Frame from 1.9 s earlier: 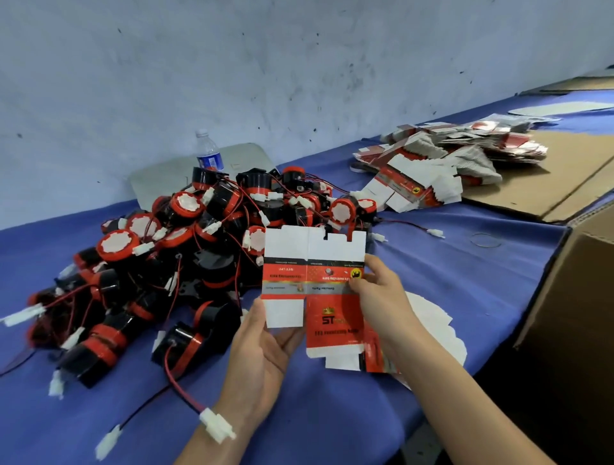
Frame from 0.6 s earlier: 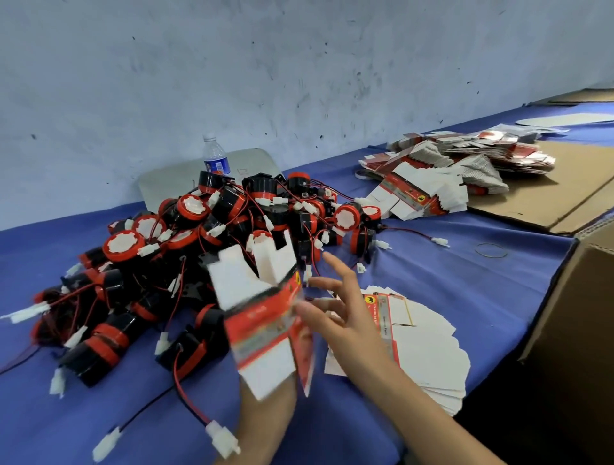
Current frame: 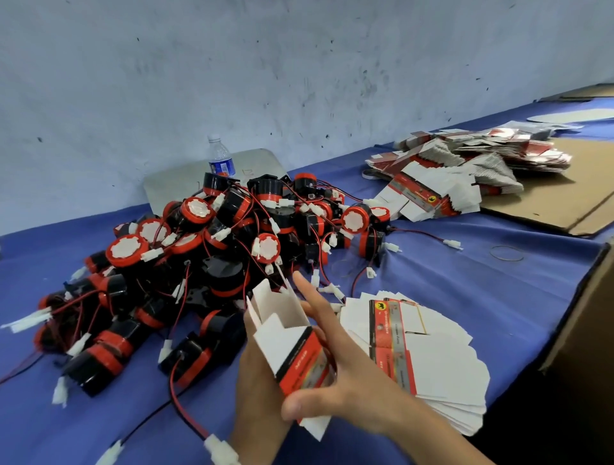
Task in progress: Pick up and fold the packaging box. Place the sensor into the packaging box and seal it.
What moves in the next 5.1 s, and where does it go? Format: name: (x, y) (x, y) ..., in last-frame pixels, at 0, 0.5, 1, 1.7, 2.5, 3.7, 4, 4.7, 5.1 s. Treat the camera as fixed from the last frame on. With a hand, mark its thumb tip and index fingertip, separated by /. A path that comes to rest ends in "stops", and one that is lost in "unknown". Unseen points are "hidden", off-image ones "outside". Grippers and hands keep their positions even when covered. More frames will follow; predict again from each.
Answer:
red and white packaging box: (293, 328) (307, 324) (326, 343) (328, 352) (324, 348) (299, 325) (295, 322) (298, 330) (291, 331)
black and red wired sensor: (187, 361) (187, 361) (187, 361) (187, 361) (187, 361) (184, 349) (217, 314) (294, 329) (292, 341)
black and red wired sensor: (223, 332) (223, 332) (223, 332) (223, 332) (223, 332) (223, 332) (198, 371) outside outside

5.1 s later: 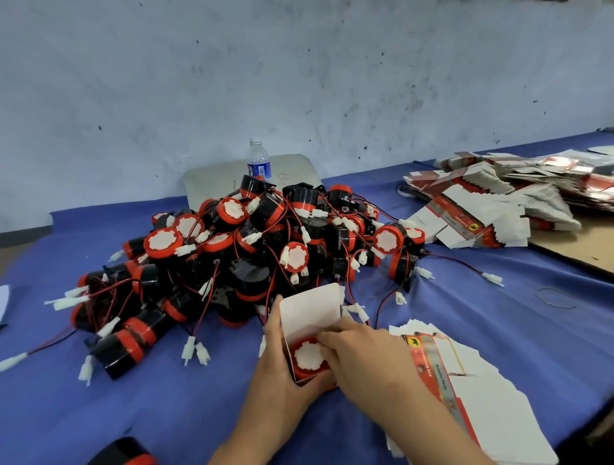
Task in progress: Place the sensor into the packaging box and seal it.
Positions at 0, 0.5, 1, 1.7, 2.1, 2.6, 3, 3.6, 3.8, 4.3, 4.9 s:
red and white packaging box: (312, 350) (310, 346) (313, 347) (304, 336) (313, 344) (308, 336) stops
black and red wired sensor: (310, 357) (304, 352) (302, 351) (288, 337) (301, 344) (300, 339) (296, 341) (296, 339) stops
left hand: (351, 378)/(291, 296) (340, 368)/(300, 310) (339, 361)/(294, 301) (318, 353)/(316, 347) (340, 368)/(334, 351) (307, 384)/(320, 354) (308, 385)/(319, 360) (319, 360)/(323, 326) (323, 364)/(320, 318) (322, 356)/(322, 324) (323, 351)/(323, 336)
right hand: (326, 334)/(316, 330) (333, 370)/(312, 343) (338, 327)/(332, 313) (334, 310)/(333, 294) (333, 314)/(331, 314) (334, 343)/(328, 328) (330, 344)/(330, 336) (329, 343)/(324, 337) (315, 348)/(314, 327) (335, 338)/(316, 330) (342, 375)/(338, 357)

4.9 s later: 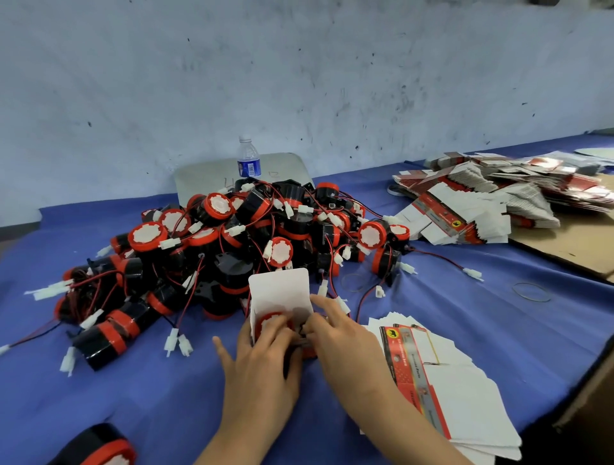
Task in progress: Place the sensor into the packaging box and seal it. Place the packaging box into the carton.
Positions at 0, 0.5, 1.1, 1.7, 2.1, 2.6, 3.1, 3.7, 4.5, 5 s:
red and white packaging box: (285, 326) (285, 327) (298, 317) (318, 335) (316, 337) (295, 338) (294, 334) (307, 337) (350, 279) hidden
left hand: (302, 342)/(303, 328) (299, 348)/(302, 328) (291, 351)/(295, 303) (337, 371)/(325, 339) (334, 366)/(326, 334) (317, 362)/(277, 305) (279, 337)/(290, 312) (295, 365)/(302, 311) (281, 336)/(261, 288) (285, 342)/(283, 297)
right hand: (321, 366)/(317, 348) (297, 338)/(297, 333) (296, 374)/(284, 343) (342, 263)/(323, 259) (311, 295)/(298, 286) (289, 339)/(276, 326) (295, 336)/(282, 330) (318, 362)/(279, 322) (349, 300)/(370, 278) unknown

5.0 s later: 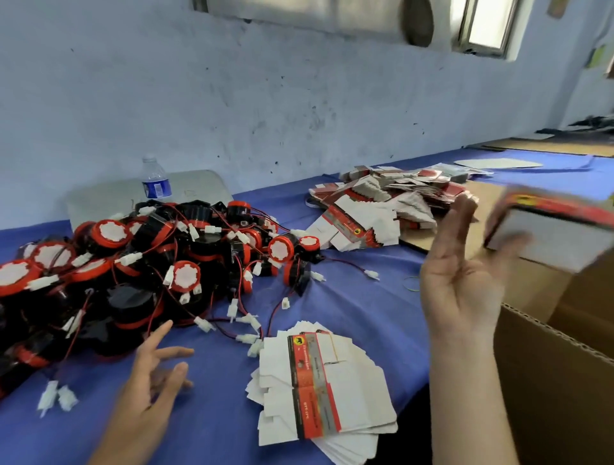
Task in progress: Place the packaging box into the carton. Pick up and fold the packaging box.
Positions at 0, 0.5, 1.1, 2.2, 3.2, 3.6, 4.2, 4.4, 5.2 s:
red and white packaging box: (317, 383) (317, 383) (290, 384) (246, 344) (174, 377) (190, 340) (224, 357) (195, 354) (166, 377)
left hand: (185, 372)/(178, 325) (190, 371)/(193, 333) outside/(278, 413) (221, 384)/(214, 333) unknown

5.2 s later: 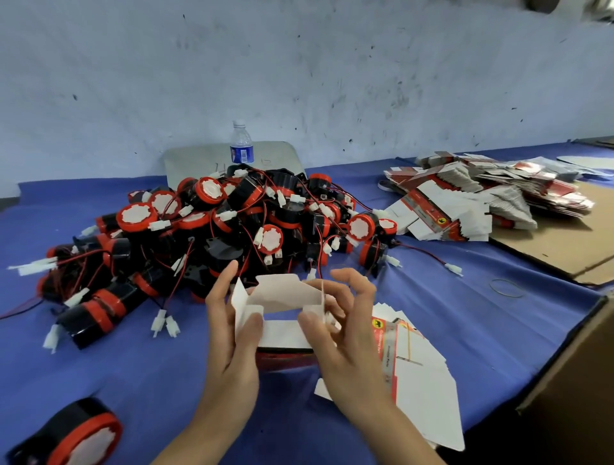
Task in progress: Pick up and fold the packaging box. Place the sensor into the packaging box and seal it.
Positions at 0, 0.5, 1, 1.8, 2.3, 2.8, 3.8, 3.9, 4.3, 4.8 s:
red and white packaging box: (280, 326) (282, 342) (281, 356) (293, 318) (299, 315) (288, 321) (293, 320) (291, 319) (291, 317) (295, 313)
black and red wired sensor: (75, 435) (75, 435) (75, 435) (75, 435) (75, 435) (277, 262) (288, 308) (286, 307) (286, 307) (289, 317)
left hand: (258, 309)/(240, 263) (261, 310)/(282, 316) (239, 308)/(249, 295) (274, 322)/(258, 262) (292, 346)/(275, 311) (297, 341)/(280, 312) (300, 345)/(281, 308) (299, 345)/(281, 309) (298, 339)/(287, 300) (290, 341)/(285, 314)
right hand: (299, 318)/(319, 274) (289, 329)/(301, 315) (290, 327)/(279, 317) (310, 327)/(310, 250) (78, 446)/(58, 401) (236, 293)/(256, 246) (283, 318)/(288, 295) (281, 316)/(284, 291) (292, 304)/(288, 294) (328, 256)/(327, 233)

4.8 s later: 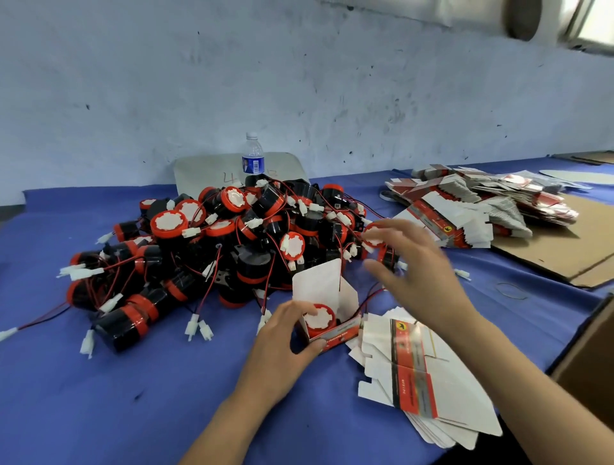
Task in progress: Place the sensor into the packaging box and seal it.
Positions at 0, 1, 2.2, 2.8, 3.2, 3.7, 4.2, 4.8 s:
red and white packaging box: (328, 314) (326, 318) (328, 319) (317, 319) (317, 314) (319, 322) (314, 326) (313, 323)
left hand: (323, 341)/(321, 315) (335, 339)/(298, 275) (326, 335)/(301, 279) (306, 322)/(316, 302) (322, 331)/(325, 301) (321, 333)/(325, 314) (293, 324)/(304, 317) (292, 328)/(302, 318)
right hand: (363, 260)/(361, 239) (330, 290)/(336, 281) (324, 332)/(341, 322) (338, 327)/(334, 312) (330, 312)/(327, 322) (314, 285)/(304, 279) (314, 322)/(300, 302) (330, 328)/(300, 309)

